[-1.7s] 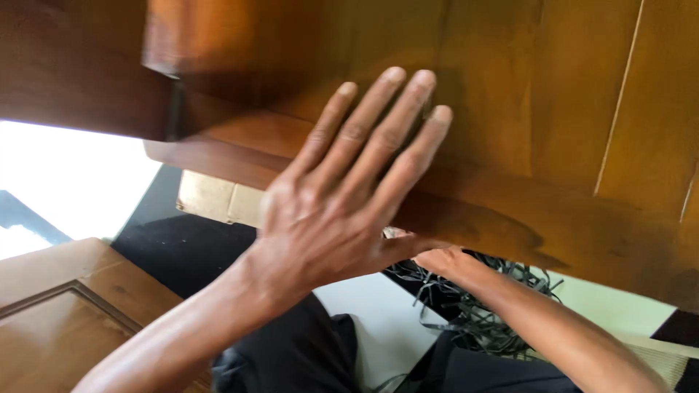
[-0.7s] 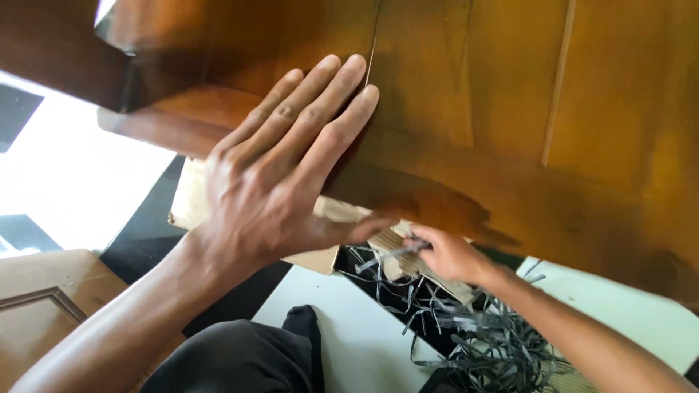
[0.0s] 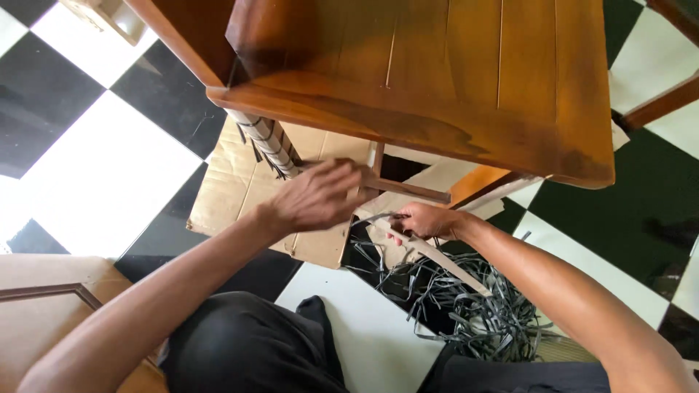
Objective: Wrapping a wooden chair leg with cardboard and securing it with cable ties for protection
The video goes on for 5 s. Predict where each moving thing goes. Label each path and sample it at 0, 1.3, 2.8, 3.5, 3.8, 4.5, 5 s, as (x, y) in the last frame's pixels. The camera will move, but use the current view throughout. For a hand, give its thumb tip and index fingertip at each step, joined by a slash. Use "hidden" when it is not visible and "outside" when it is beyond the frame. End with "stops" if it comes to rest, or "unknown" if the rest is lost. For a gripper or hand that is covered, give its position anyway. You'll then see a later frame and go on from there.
folded brown cardboard strip: (435, 254) (363, 182) (372, 183) (372, 186) (372, 187) (366, 181) (370, 181)
black plastic tie strip: (380, 217) (400, 193) (412, 196) (342, 309) (379, 252) (399, 243) (415, 222)
left hand: (352, 199)/(364, 182) (335, 181)/(342, 174) (328, 179)/(333, 166) (324, 172)/(326, 166) (324, 169)/(325, 166) (327, 169)/(324, 164) (330, 169)/(325, 164)
right hand: (390, 223)/(397, 237) (405, 184)/(404, 180) (426, 191)/(417, 184) (365, 296)/(350, 295) (392, 247)/(381, 243) (405, 217)/(390, 202) (424, 228)/(429, 223)

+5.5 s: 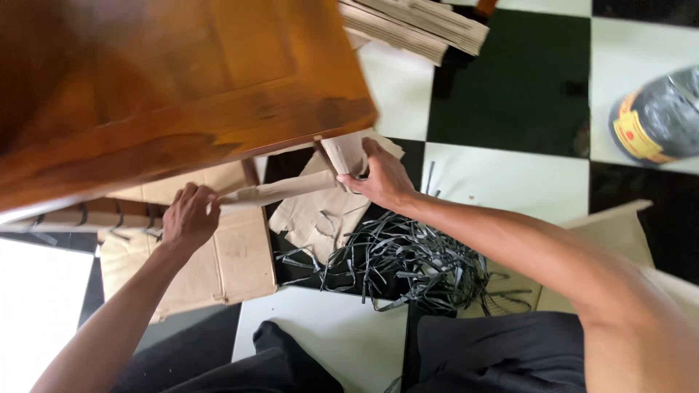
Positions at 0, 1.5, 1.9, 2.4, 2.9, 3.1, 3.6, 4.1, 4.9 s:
corrugated cardboard strip: (347, 156) (314, 203) stops
black plastic tie strip: (355, 180) (356, 223) (211, 190) (243, 221) (272, 312) (262, 275) (275, 234) (249, 250) (246, 233)
black plastic tie strip: hidden hidden (131, 225) (163, 249) (134, 275) stops
left hand: (217, 202)/(212, 202) (228, 210)/(219, 197) (227, 207)/(220, 199) (216, 208)/(207, 193) (215, 210)/(208, 197) (216, 210)/(210, 197) (228, 212)/(220, 203) (235, 211)/(227, 206) (242, 203)/(235, 192)
right hand: (339, 177)/(357, 151) (358, 224)/(374, 227) (221, 197)/(233, 212) (255, 220)/(255, 223) (270, 301)/(288, 303) (262, 266)/(273, 276) (272, 237)/(271, 243) (235, 219)/(241, 209) (237, 195)/(245, 204)

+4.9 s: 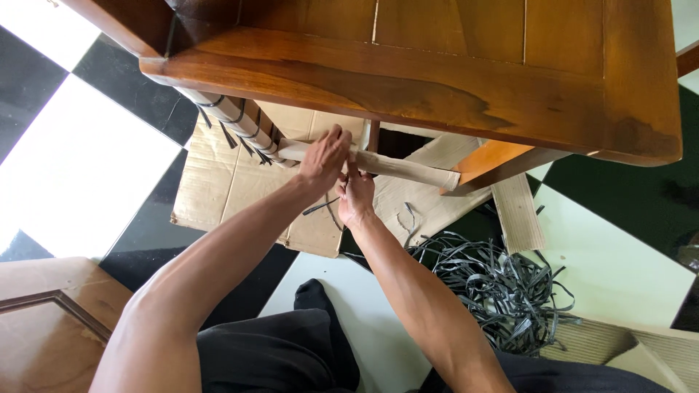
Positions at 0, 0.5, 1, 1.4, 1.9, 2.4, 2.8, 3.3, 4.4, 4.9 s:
folded brown cardboard strip: (369, 162) (367, 160) (368, 162) (372, 158) (369, 161) (371, 166) (372, 168) (370, 170) (343, 163) (343, 163)
black plastic tie strip: (341, 191) (342, 180) (338, 149) (344, 138) (349, 140) (353, 159) (344, 161) (343, 165) (334, 157) (326, 150)
left hand: (340, 160)/(340, 148) (344, 145)/(340, 148) (346, 145)/(340, 144) (345, 144)/(342, 140) (344, 149)/(349, 149) (342, 153)/(344, 157) (344, 157)/(344, 159) (339, 148)/(343, 154) (332, 160)/(330, 153) (333, 158)/(320, 151)
right hand: (351, 152)/(349, 163) (346, 163)/(344, 155) (332, 179)/(328, 187) (347, 135)/(350, 141) (353, 122)/(355, 115) (352, 192)/(342, 196) (346, 162)/(344, 164) (348, 178)/(346, 180) (335, 158)/(336, 157) (326, 141)/(321, 136)

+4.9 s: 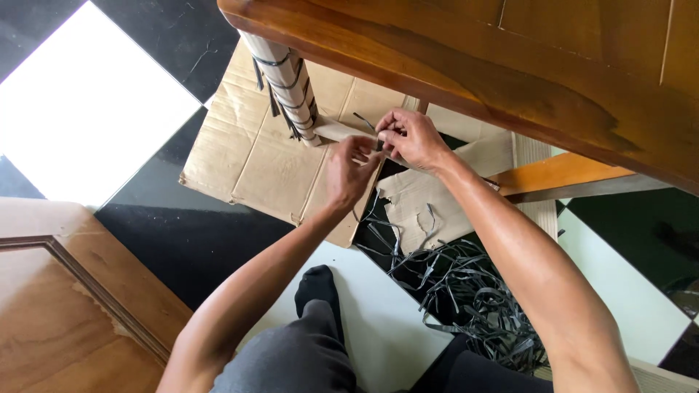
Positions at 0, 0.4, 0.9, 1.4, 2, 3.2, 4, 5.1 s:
black plastic tie strip: (378, 143) (378, 139) (374, 151) (384, 152) (394, 148) (393, 152) (359, 151) (359, 151)
black plastic tie strip: (354, 213) (354, 213) (354, 213) (354, 213) (354, 213) (354, 213) (355, 197) (342, 169)
left hand: (382, 152)/(370, 142) (386, 150)/(380, 147) (385, 152)/(384, 149) (382, 153)/(377, 153) (385, 149)/(378, 147) (372, 172)/(368, 172) (354, 194)/(346, 192) (340, 168)/(340, 162)
right hand: (381, 134)/(377, 128) (385, 132)/(381, 131) (387, 147)/(390, 149) (392, 140)/(393, 143) (392, 138)/(395, 143) (392, 131)/(397, 134) (366, 204)/(365, 199) (356, 147)/(349, 128)

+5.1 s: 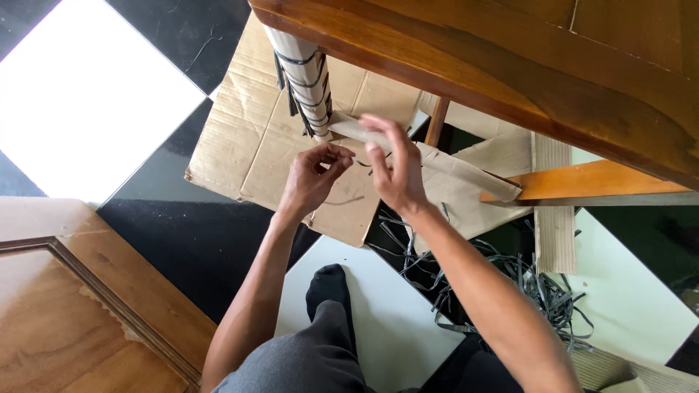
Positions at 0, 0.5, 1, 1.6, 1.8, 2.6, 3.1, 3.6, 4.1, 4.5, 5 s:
black plastic tie strip: (356, 162) (345, 144) (365, 122) (360, 133) (354, 132) (350, 116) (346, 120) stops
left hand: (351, 161)/(351, 154) (320, 139)/(320, 135) (348, 141)/(346, 133) (359, 149)/(357, 146) (347, 150)/(345, 149) (350, 124)/(351, 120) (343, 126)/(342, 118) (352, 138)/(343, 132) (350, 122)/(330, 126) (349, 134)/(347, 124) (350, 132)/(347, 132)
right hand: (371, 139)/(363, 119) (368, 141)/(361, 155) (382, 110)/(390, 118) (374, 107)/(369, 112) (374, 107)/(364, 109) (362, 96)/(352, 101) (355, 121)/(354, 119) (353, 123)/(352, 122) (353, 131)/(347, 130) (354, 126)/(353, 133) (356, 126)/(356, 134)

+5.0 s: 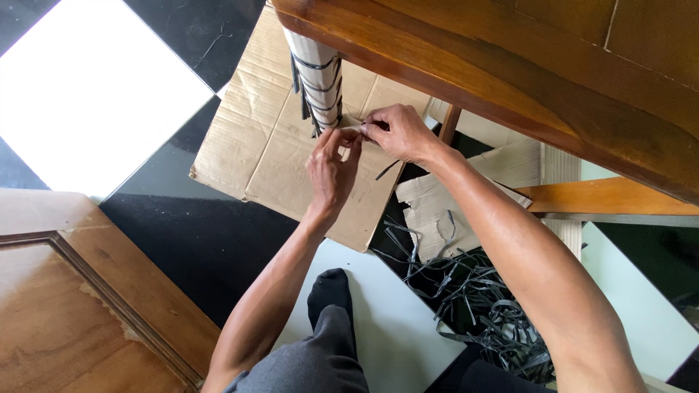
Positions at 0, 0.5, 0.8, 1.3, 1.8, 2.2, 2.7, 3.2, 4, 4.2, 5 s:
black plastic tie strip: (359, 130) (364, 139) (365, 141) (365, 142) (361, 133) (360, 124) (369, 127) (363, 141) (357, 143) (356, 142) (364, 148)
left hand: (361, 137)/(358, 137) (367, 145)/(361, 135) (371, 144)/(366, 141) (365, 142)/(362, 141) (365, 139)/(360, 137) (358, 139)/(354, 140) (345, 150)/(342, 149) (343, 163)/(342, 164) (325, 162)/(327, 163) (326, 161)/(328, 163) (349, 177)/(353, 170)
right hand: (367, 131)/(366, 140) (369, 137)/(372, 140) (375, 141)/(380, 140) (372, 140)/(376, 140) (366, 132)/(372, 137) (368, 122)/(373, 125) (381, 102)/(380, 104) (387, 99)/(384, 104) (382, 106)/(382, 110) (376, 116)/(378, 108) (380, 112)/(372, 109)

